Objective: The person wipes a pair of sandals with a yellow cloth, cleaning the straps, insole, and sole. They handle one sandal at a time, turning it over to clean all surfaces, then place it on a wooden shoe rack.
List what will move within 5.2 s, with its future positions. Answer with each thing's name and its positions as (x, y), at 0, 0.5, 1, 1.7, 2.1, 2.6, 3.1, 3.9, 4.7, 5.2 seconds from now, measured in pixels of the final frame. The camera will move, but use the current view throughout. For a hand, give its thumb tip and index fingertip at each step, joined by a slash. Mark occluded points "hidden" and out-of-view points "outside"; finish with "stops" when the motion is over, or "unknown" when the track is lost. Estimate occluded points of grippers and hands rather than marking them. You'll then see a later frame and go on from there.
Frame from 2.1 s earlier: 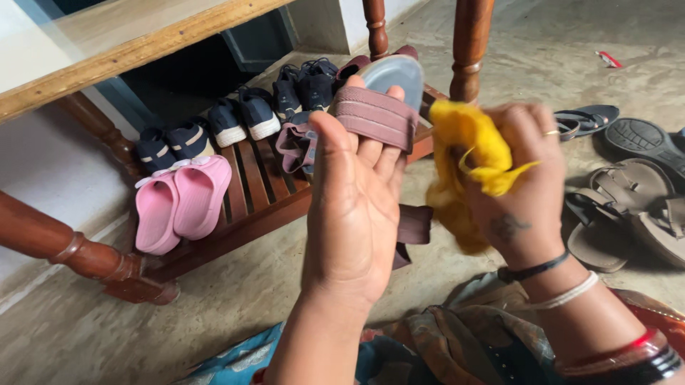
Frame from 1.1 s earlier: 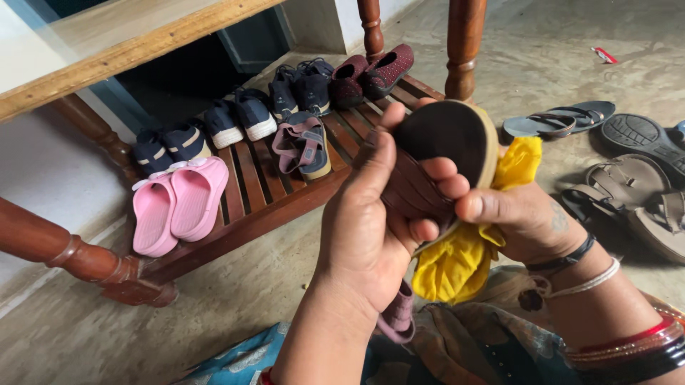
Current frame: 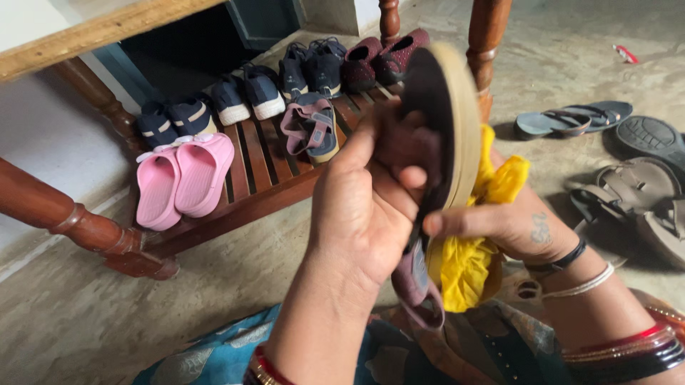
mauve-strapped sandal with grey insole: (444, 176) (481, 143) (426, 149) (520, 107) (469, 53) (511, 56) (614, 128) (537, 78) (460, 79) (421, 105)
yellow cloth: (474, 235) (527, 246) (533, 126) (568, 122) (540, 115) (530, 144) (512, 119) (550, 136) (569, 120) (500, 131)
left hand: (370, 116)/(394, 107) (432, 138)/(461, 143) (439, 141)/(406, 108) (533, 165)/(482, 114) (504, 81)/(452, 52) (536, 91)/(482, 44) (632, 212)/(568, 133) (556, 112)/(502, 87) (432, 50)/(462, 42) (370, 90)/(424, 85)
right hand: (443, 227)/(432, 158) (540, 126)/(508, 123) (498, 126)/(543, 80) (517, 103)/(517, 79) (515, 123)/(499, 108) (499, 133)/(467, 131) (512, 115)/(478, 107) (507, 128)/(500, 114) (600, 82)/(614, 66) (478, 128)/(490, 104)

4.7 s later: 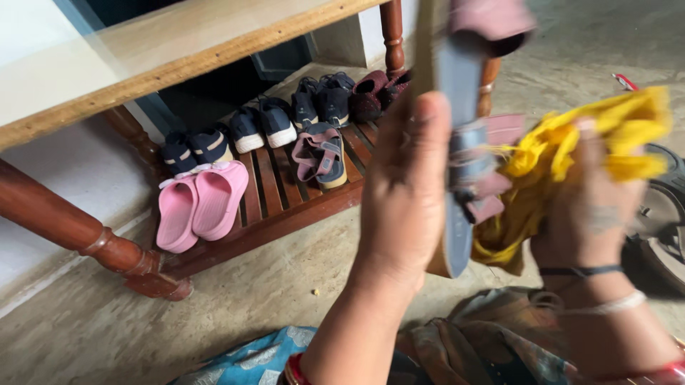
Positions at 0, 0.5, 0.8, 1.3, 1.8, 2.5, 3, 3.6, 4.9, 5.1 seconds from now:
mauve-strapped sandal with grey insole: (455, 128) (423, 146) (405, 140) (388, 136) (383, 131) (477, 118) (507, 132) (504, 139) hidden hidden
yellow cloth: (562, 155) (497, 166) (569, 139) (499, 168) (476, 181) (588, 117) (602, 130) (609, 112) hidden hidden
left hand: (429, 109)/(457, 95) (377, 135)/(425, 126) (367, 132)/(406, 125) (330, 132)/(377, 111) (335, 133)/(364, 109) (468, 168)/(459, 128) (490, 184)/(482, 136) (508, 181)/(488, 144) unknown
right hand: (587, 122)/(599, 107) (477, 163)/(487, 141) (506, 143)/(529, 119) (480, 157)/(500, 137) (469, 176)/(481, 148) (576, 122)/(589, 109) (635, 105)/(634, 85) (619, 108)/(630, 92) unknown

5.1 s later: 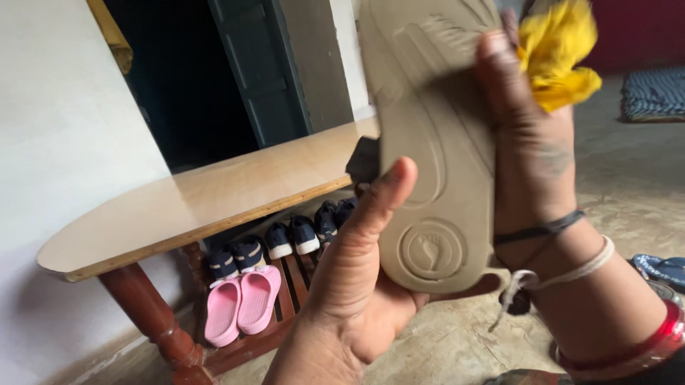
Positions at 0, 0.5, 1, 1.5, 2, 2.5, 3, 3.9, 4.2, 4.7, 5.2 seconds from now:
mauve-strapped sandal with grey insole: (437, 139) (379, 136) (451, 253) (450, 250) (428, 282) (419, 261) (427, 269) (409, 303) (404, 299) (389, 290) (403, 300)
yellow cloth: (557, 56) (443, 150) (492, 230) (480, 288) (474, 297) (470, 265) (502, 247) (451, 270) (430, 286) (386, 330) (427, 291)
left hand: (401, 176)/(436, 181) (391, 201)/(433, 215) (477, 296)/(451, 275) (457, 299)/(403, 260) (393, 266)/(382, 239) (434, 297)/(408, 267) (433, 313)/(410, 269) (410, 326)/(401, 303) (406, 335)/(389, 304) (393, 325)/(389, 306) (406, 333)/(398, 300)
right hand: (499, 53)/(487, 38) (407, 178)/(434, 119) (480, 231)/(465, 228) (468, 267)/(450, 264) (473, 305)/(459, 300) (451, 270)/(450, 251) (476, 237)/(477, 219) (451, 277)/(448, 259) (438, 285)/(427, 274) (390, 335)/(374, 306) (415, 288)/(413, 278)

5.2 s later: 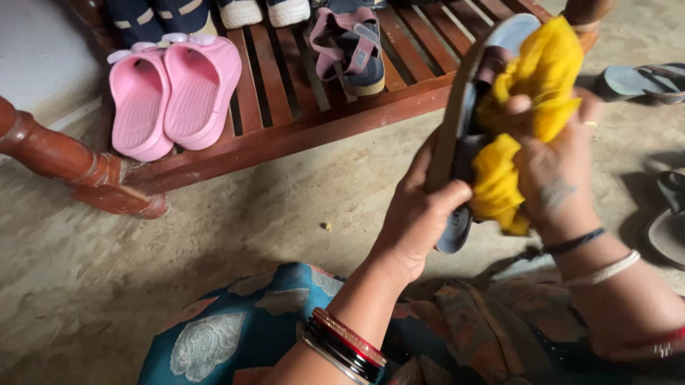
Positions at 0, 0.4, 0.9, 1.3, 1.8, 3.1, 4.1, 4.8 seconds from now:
mauve-strapped sandal with grey insole: (471, 128) (408, 131) (423, 120) (412, 115) (409, 117) (391, 112) (405, 118) (416, 109)
yellow cloth: (524, 118) (401, 186) (550, 108) (446, 163) (443, 155) (498, 157) (405, 214) (449, 163)
left hand: (462, 186)/(455, 126) (399, 146)/(443, 138) (416, 142)/(421, 117) (390, 137)/(412, 119) (393, 134)/(404, 115) (368, 125)/(376, 107) (388, 127)/(407, 119) (429, 138)/(416, 112)
right hand: (501, 109)/(503, 88) (413, 220)/(389, 160) (544, 124)/(556, 82) (442, 197)/(443, 154) (435, 205)/(440, 133) (492, 176)/(488, 131) (413, 233)/(400, 169) (431, 162)/(439, 121)

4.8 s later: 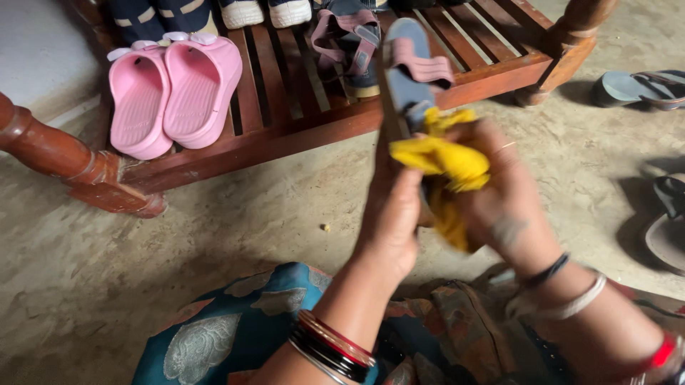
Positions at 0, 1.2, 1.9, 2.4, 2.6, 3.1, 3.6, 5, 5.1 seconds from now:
mauve-strapped sandal with grey insole: (412, 112) (449, 114) (437, 122) (450, 170) (478, 163) (474, 142) (470, 156) (388, 141) (388, 142)
yellow cloth: (444, 166) (491, 153) (466, 153) (478, 135) (532, 113) (581, 113) (578, 110) (465, 159) (464, 166)
left hand: (425, 140)/(412, 115) (449, 146)/(440, 115) (441, 154)/(425, 115) (462, 183)/(457, 152) (469, 194)/(459, 162) (450, 176)/(446, 138) (436, 182)/(443, 140) (372, 126)/(386, 128) (373, 131)/(397, 130)
right hand: (427, 164)/(435, 124) (476, 154)/(485, 114) (466, 176)/(478, 124) (468, 149)/(478, 104) (518, 123)/(527, 78) (572, 126)/(582, 83) (544, 143)/(557, 75) (452, 194)/(434, 169) (456, 191)/(445, 163)

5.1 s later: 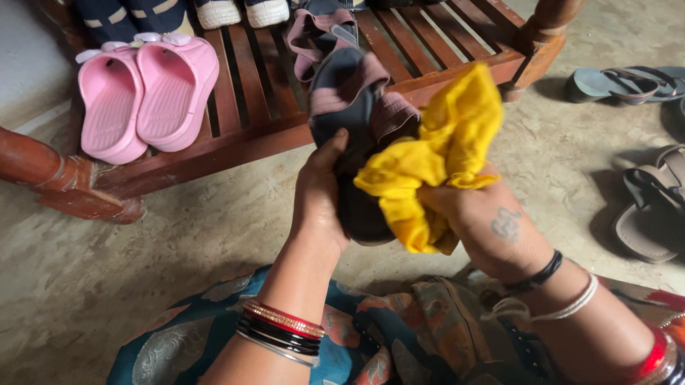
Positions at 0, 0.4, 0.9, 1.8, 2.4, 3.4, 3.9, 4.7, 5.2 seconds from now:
mauve-strapped sandal with grey insole: (359, 141) (426, 165) (396, 153) (452, 176) (378, 135) (430, 194) (441, 188) (448, 181) (514, 146)
yellow cloth: (433, 163) (525, 117) (475, 137) (547, 98) hidden (381, 123) (403, 123) (400, 128) (478, 185)
left hand: (343, 130)/(367, 129) (403, 159)/(419, 163) (382, 148)/(406, 148) (414, 169)/(439, 173) (342, 134)/(370, 133) (369, 121)/(367, 113) (389, 133)/(385, 120) (381, 131)/(378, 128) (477, 183)/(465, 172)
right hand: (426, 187)/(415, 160) (483, 136)/(467, 122) (447, 183)/(442, 159) (497, 134)/(480, 126) (462, 134)/(435, 134) (435, 192)/(443, 131) (441, 212)/(441, 144) (454, 170)/(463, 107) (489, 156)/(504, 104)

